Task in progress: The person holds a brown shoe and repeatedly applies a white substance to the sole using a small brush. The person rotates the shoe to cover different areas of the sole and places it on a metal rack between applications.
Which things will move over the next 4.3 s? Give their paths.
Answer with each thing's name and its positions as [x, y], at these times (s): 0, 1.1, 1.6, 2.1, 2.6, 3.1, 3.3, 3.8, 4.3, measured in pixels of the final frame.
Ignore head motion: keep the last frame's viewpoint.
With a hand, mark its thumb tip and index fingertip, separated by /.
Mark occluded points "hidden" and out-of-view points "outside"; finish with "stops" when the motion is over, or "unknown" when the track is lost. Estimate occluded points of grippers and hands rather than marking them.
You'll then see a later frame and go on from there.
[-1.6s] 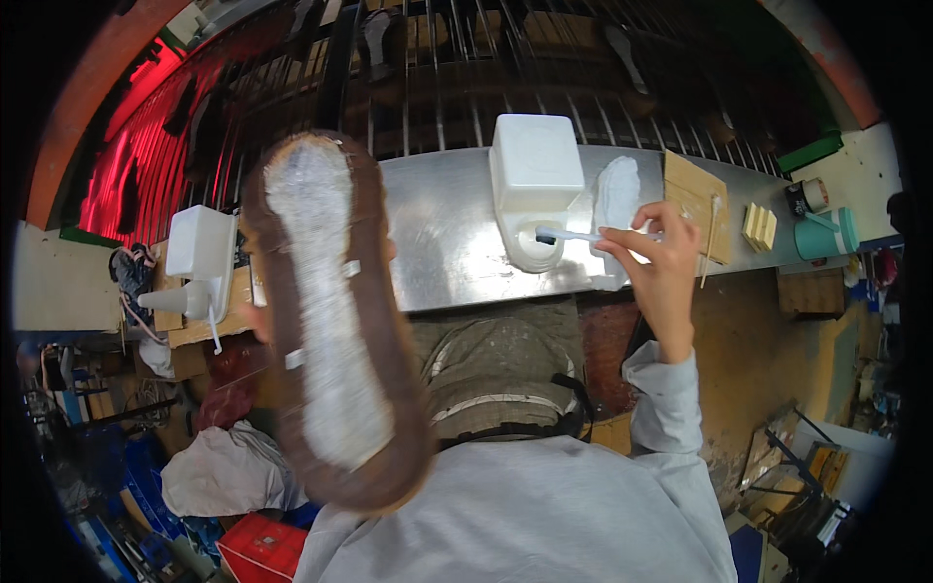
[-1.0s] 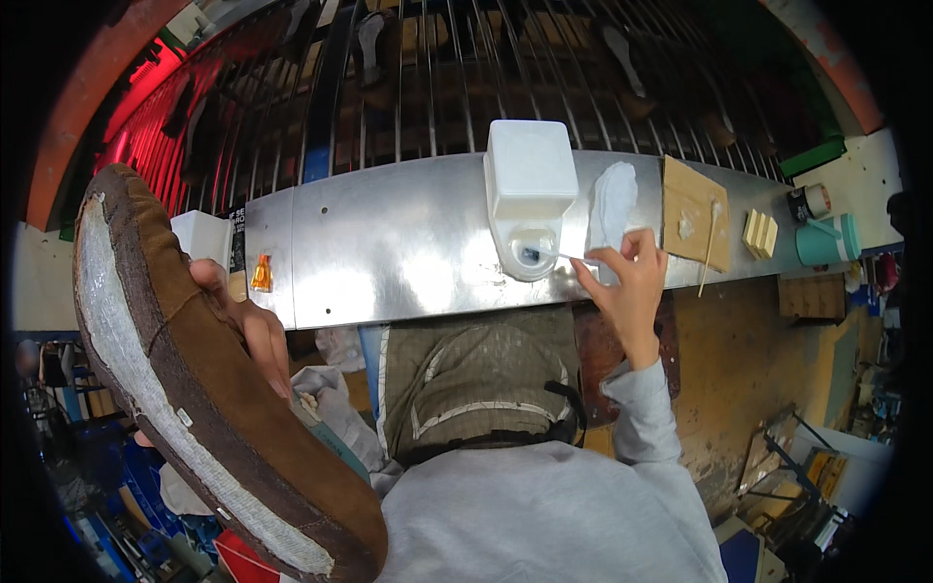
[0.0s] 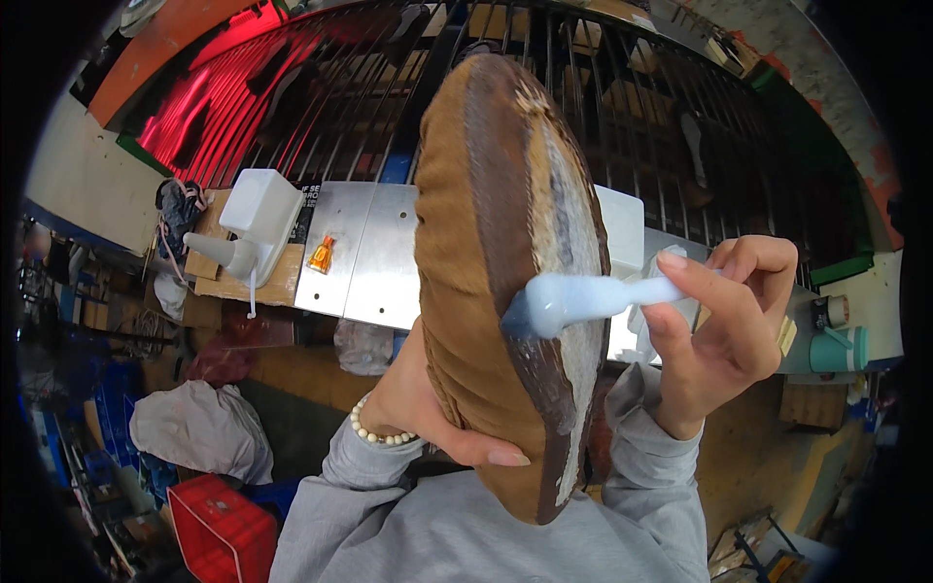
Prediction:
brown suede shoe: [507, 284] [552, 316] [538, 319] [528, 320] [505, 320] [478, 316] [458, 299] [433, 293] [457, 315]
small white brush: [605, 294] [666, 356] [660, 384] [656, 394] [647, 400] [627, 294] [598, 372] [592, 351] [630, 405]
left hand: [505, 461]/[503, 281] [506, 503]/[546, 335] [508, 496]/[531, 305] [511, 494]/[531, 313] [499, 477]/[523, 313] [431, 422]/[437, 289] [392, 390]/[415, 258] [332, 367]/[381, 248] [351, 293]/[413, 234]
right hand: [609, 320]/[666, 257] [650, 346]/[701, 269] [665, 387]/[706, 299] [666, 390]/[701, 313] [650, 401]/[687, 327] [625, 337]/[647, 294] [611, 372]/[626, 326] [619, 359]/[645, 305] [625, 406]/[648, 338]

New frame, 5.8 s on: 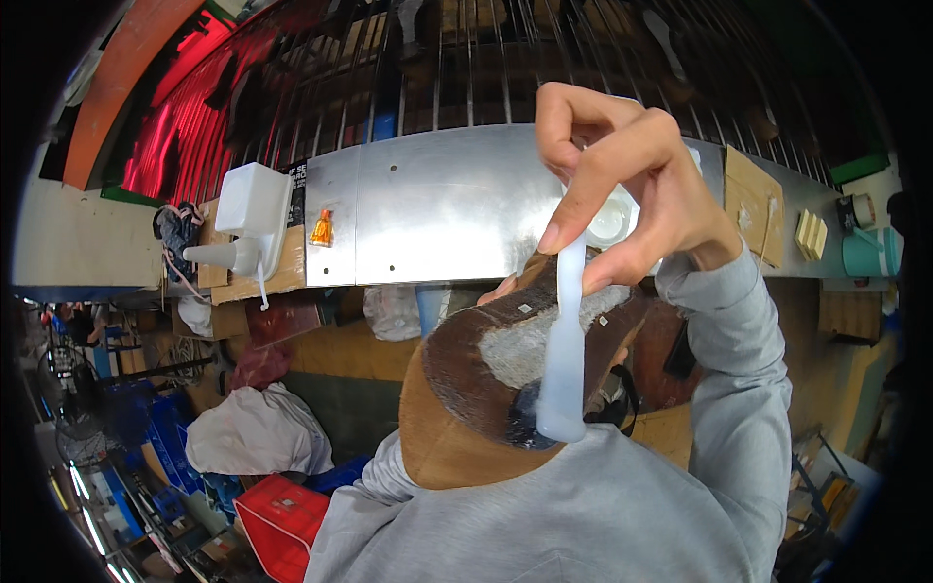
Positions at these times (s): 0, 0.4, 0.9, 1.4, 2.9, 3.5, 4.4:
brown suede shoe: [503, 372] [523, 376] [372, 317] [202, 171] [482, 208] [460, 199] [444, 224]
small white brush: [566, 328] [572, 325] [645, 207] [635, 234] outside [667, 256] [635, 254]
left hand: [504, 275]/[572, 265] [504, 323]/[583, 300] [223, 423]/[295, 178] [160, 361]/[171, 156] [554, 331]/[530, 448] [536, 381]/[417, 303] [519, 270]/[432, 259]
right hand: [577, 312]/[550, 242] [589, 302]/[561, 248] [663, 210]/[673, 197] [655, 246]/[667, 242] [674, 69]/[708, 24] [659, 254]/[686, 143] [637, 260]/[660, 177]

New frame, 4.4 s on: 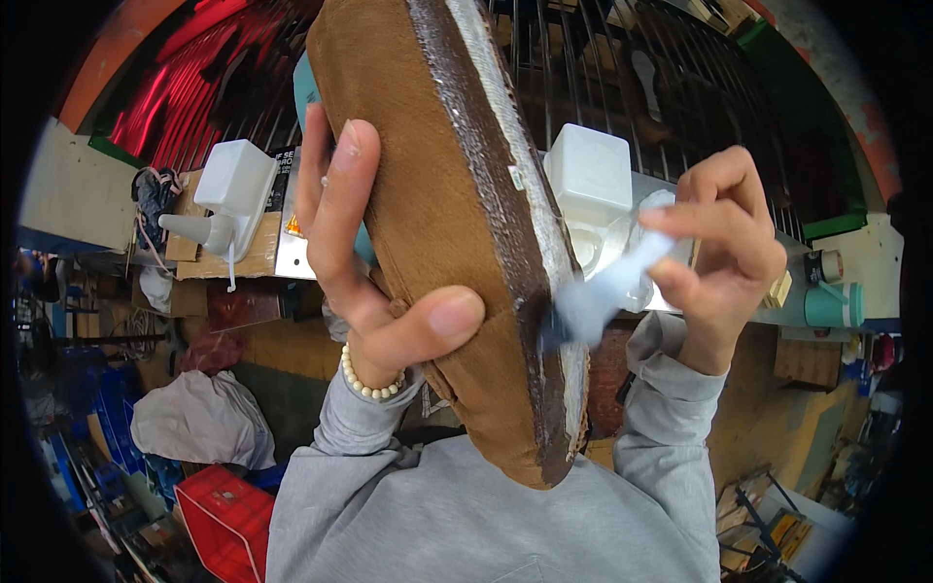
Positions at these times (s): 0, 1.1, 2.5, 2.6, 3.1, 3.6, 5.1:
brown suede shoe: [452, 226] [465, 241] [412, 241] [430, 244] [441, 238] [457, 248] [493, 293]
small white brush: [615, 280] [636, 332] [608, 329] [579, 356] [582, 305] [618, 333] [619, 359]
left hand: [509, 281]/[445, 255] [501, 233]/[461, 220] [407, 193]/[318, 156] [422, 192]/[329, 148] [455, 196]/[369, 164] [485, 213]/[393, 168] [503, 241]/[440, 155]
right hand: [616, 285]/[648, 214] [631, 343]/[666, 260] [612, 313]/[623, 285] [583, 370]/[607, 308] [582, 320]/[629, 245] [593, 346]/[629, 254] [584, 376]/[619, 278]

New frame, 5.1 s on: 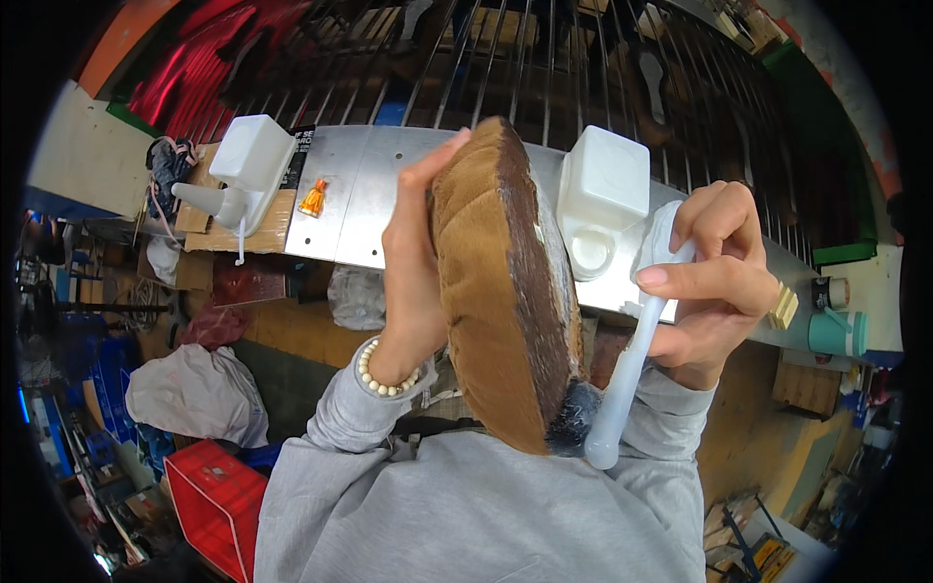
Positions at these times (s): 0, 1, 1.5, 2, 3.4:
brown suede shoe: [507, 284] [458, 293] [333, 193] [305, 239] [378, 126]
small white brush: [631, 357] [589, 318] [711, 206] [685, 204] [584, 308]
left hand: [522, 234]/[467, 142] [485, 353]/[530, 259] [298, 190]/[393, 133] [275, 211]/[341, 171] [281, 129]/[311, 92]
right hand: [594, 373]/[638, 276] [601, 311]/[597, 269] [688, 218]/[699, 224] [685, 230]/[692, 205] [581, 422]/[583, 309]

